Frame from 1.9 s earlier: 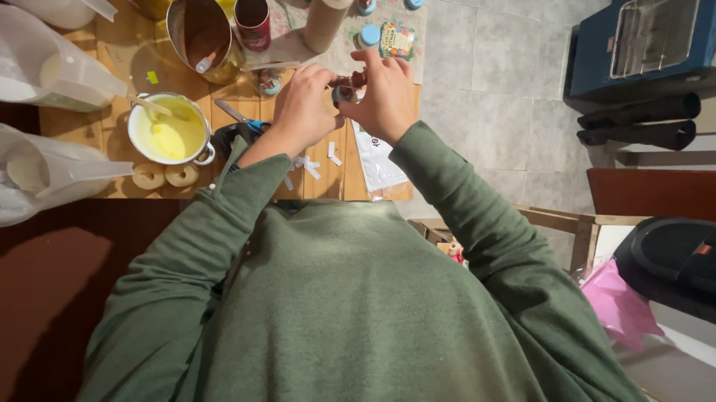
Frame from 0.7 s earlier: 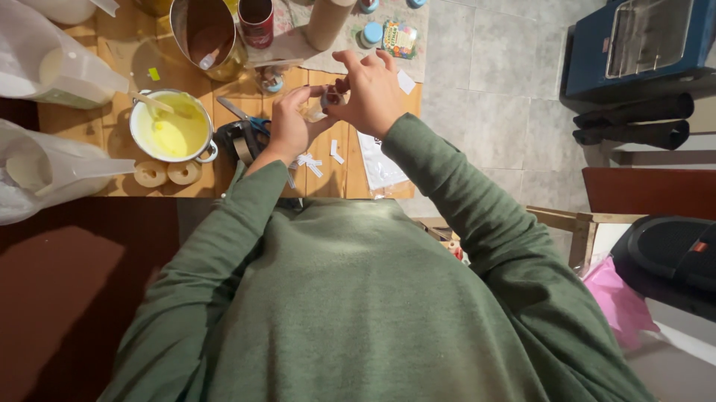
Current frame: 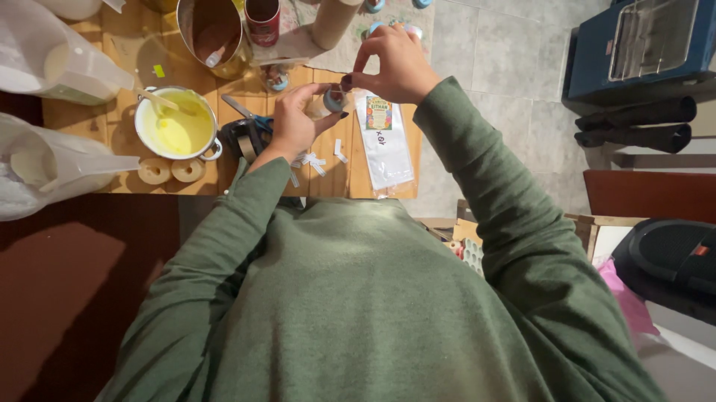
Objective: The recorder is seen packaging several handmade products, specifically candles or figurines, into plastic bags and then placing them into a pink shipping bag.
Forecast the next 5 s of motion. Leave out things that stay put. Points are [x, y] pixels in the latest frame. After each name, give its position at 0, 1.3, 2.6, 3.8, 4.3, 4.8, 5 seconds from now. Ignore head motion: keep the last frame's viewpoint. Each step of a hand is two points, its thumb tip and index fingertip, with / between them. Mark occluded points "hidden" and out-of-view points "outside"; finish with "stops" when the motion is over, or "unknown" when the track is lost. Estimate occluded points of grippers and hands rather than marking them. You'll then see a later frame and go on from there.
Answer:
small figurine candle with blue base: [335, 99] [336, 105] [337, 126] [334, 124] [331, 117] [317, 115] [318, 114]
small clear plastic bag: [326, 105] [333, 107] [340, 129] [337, 122] [336, 117] [318, 109] [318, 112]
left hand: [340, 114]/[331, 85] [346, 129]/[327, 76] [329, 113]/[336, 103] [332, 99]/[329, 98] [332, 99]/[334, 97] [306, 106]/[307, 98] [308, 123]/[306, 89]
right hand: [352, 81]/[364, 72] [341, 95]/[350, 91] [350, 109]/[350, 97] [355, 121]/[351, 118] [343, 103]/[342, 95] [345, 94]/[337, 81] [345, 128]/[345, 94]

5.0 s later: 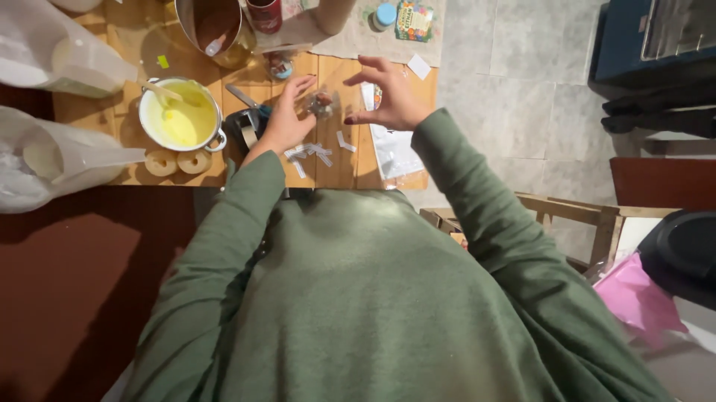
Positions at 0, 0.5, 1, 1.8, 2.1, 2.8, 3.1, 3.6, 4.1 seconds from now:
small figurine candle with blue base: [322, 105] [329, 111] [332, 110] [335, 112] [330, 109] stops
small clear plastic bag: [323, 103] [329, 108] [333, 108] [339, 97] [337, 99] [338, 93] [334, 92] stops
colorful printed card: [378, 98] [378, 98] [378, 98] [378, 98] [378, 98] [386, 97] [387, 102] [354, 57] [336, 73]
left hand: [314, 114]/[310, 79] [329, 124]/[322, 81] [335, 131]/[326, 96] [331, 115]/[325, 80] [328, 90]/[328, 76] [326, 86]/[328, 69] [330, 72]/[327, 72] [328, 67]/[331, 59] [324, 62]/[329, 55]
right hand: [350, 119]/[349, 84] [349, 96]/[350, 94] [356, 97]/[359, 95] [386, 99]/[382, 55] [366, 82]/[352, 67] [385, 112]/[395, 77] [402, 90]/[406, 83] [385, 61]/[385, 56] [355, 70]/[354, 70]

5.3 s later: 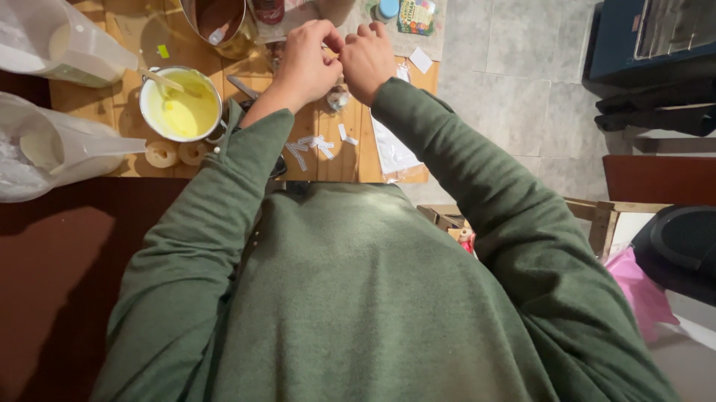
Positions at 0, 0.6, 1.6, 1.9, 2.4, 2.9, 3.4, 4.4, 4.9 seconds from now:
colorful printed card: [333, 56] [337, 85] [345, 87] [346, 86] [341, 93] [336, 85] [339, 85] [336, 89] [345, 90]
left hand: [337, 57]/[336, 48] [330, 48]/[332, 35] [326, 122]/[324, 88] [338, 122]/[324, 81] [318, 96]/[319, 66] [321, 91]/[327, 83] [320, 91]/[338, 80] [328, 91]/[333, 78] [323, 87]/[335, 66]
right hand: [346, 62]/[348, 61] [372, 70]/[351, 55] [351, 125]/[349, 102] [350, 128]/[346, 105] [372, 78]/[368, 72] [355, 69]/[354, 67] [354, 72]/[358, 64] [354, 65]/[357, 69] [370, 109]/[355, 78]

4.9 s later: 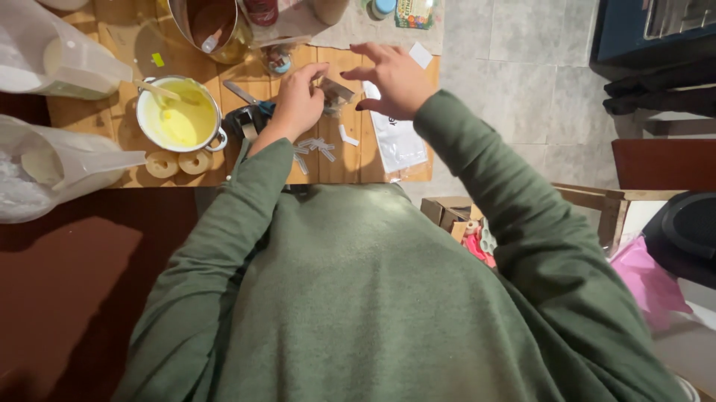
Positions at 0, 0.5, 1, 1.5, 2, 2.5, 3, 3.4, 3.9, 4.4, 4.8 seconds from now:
small figurine candle with blue base: [333, 102] [333, 99] [333, 99] [333, 95] [334, 93] [331, 79] [331, 75] [330, 77] [328, 78] stops
small clear plastic bag: [336, 89] [337, 86] [336, 88] [336, 83] [339, 82] [338, 67] [336, 63] stops
colorful printed card: [337, 88] [334, 87] [335, 89] [334, 82] [341, 76] [334, 68] [335, 61] stops
left hand: [315, 86]/[325, 64] [319, 88]/[327, 63] [334, 77]/[338, 65] [326, 61]/[327, 58] [325, 71]/[329, 63] [323, 62]/[328, 52] [312, 48]/[323, 35] [323, 54]/[323, 48] [321, 55]/[322, 47] [327, 53]/[326, 41] [322, 50]/[327, 40]
right hand: [362, 108]/[345, 77] [363, 95]/[342, 85] [361, 93]/[341, 88] [367, 77]/[343, 77] [363, 66]/[358, 68] [370, 56]/[358, 44] [371, 66]/[371, 50] [356, 63]/[359, 59] [342, 53]/[353, 60] [344, 53]/[354, 57] [356, 66]/[357, 51]

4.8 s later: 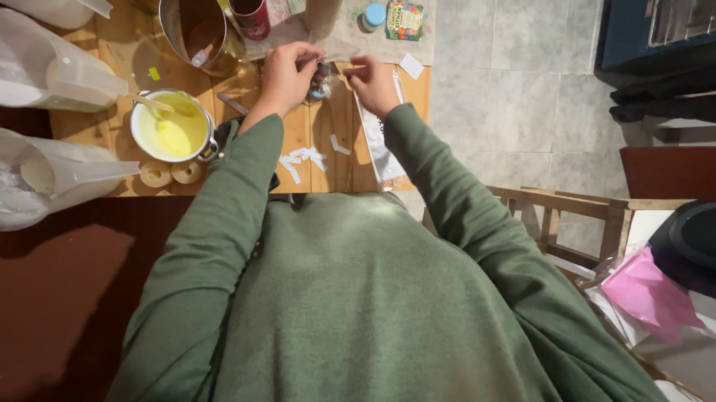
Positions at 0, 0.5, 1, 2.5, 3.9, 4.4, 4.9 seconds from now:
small figurine candle with blue base: [319, 87] [318, 87] [316, 87] [318, 86] [327, 101] stops
small clear plastic bag: [326, 75] [324, 77] [321, 77] [320, 77] [331, 93] stops
colorful printed card: [326, 70] [325, 71] [322, 72] [321, 75] [331, 93] stops
left hand: [316, 60]/[320, 50] [311, 60]/[316, 53] [307, 60]/[312, 54] [305, 64]/[314, 57] [320, 82]/[320, 77] [320, 80]/[316, 76] [323, 82]/[321, 93]
right hand: [350, 76]/[351, 61] [339, 80]/[343, 70] [339, 76]/[344, 78] [336, 68]/[335, 64] [346, 84]/[348, 76] [363, 72]/[368, 63] [343, 121]/[338, 102]

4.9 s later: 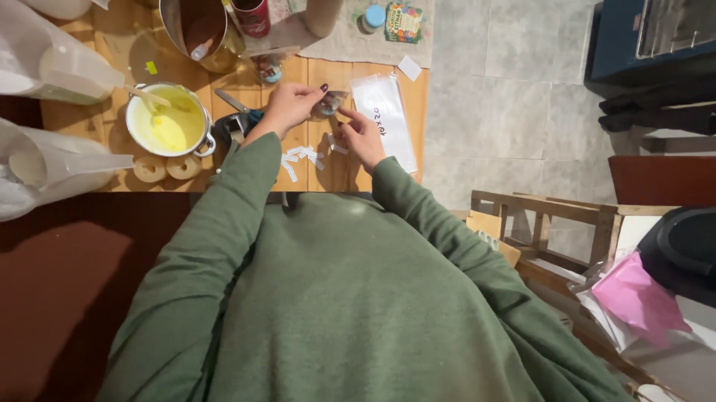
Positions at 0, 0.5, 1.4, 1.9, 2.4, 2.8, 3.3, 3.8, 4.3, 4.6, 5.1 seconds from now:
small clear plastic bag: [332, 100] [331, 97] [337, 106] [337, 106] [337, 106] [337, 106] [337, 106] [337, 106] [337, 106] [337, 106] [332, 77]
strip of clear tape: hidden hidden hidden [267, 176] [276, 194] [283, 196] [280, 196] [277, 197] [288, 201] [399, 117] [372, 72]
left hand: [324, 88]/[321, 98] [317, 83]/[314, 89] [231, 179]/[234, 173] [257, 205]/[257, 197] [261, 202]/[256, 192] [257, 208]/[265, 196] [256, 210]/[267, 196] [254, 209]/[266, 196] [257, 208]/[268, 196] [261, 186]/[259, 174] [318, 77]/[311, 54]
right hand: [343, 127]/[338, 108] [366, 90]/[363, 87] [318, 173]/[313, 172] [274, 176]/[281, 181] [284, 199]/[290, 205] [287, 201]/[291, 205] [282, 200]/[292, 202] [279, 199]/[290, 199] [295, 204]/[304, 205] [397, 121]/[396, 123] [369, 82]/[377, 61]

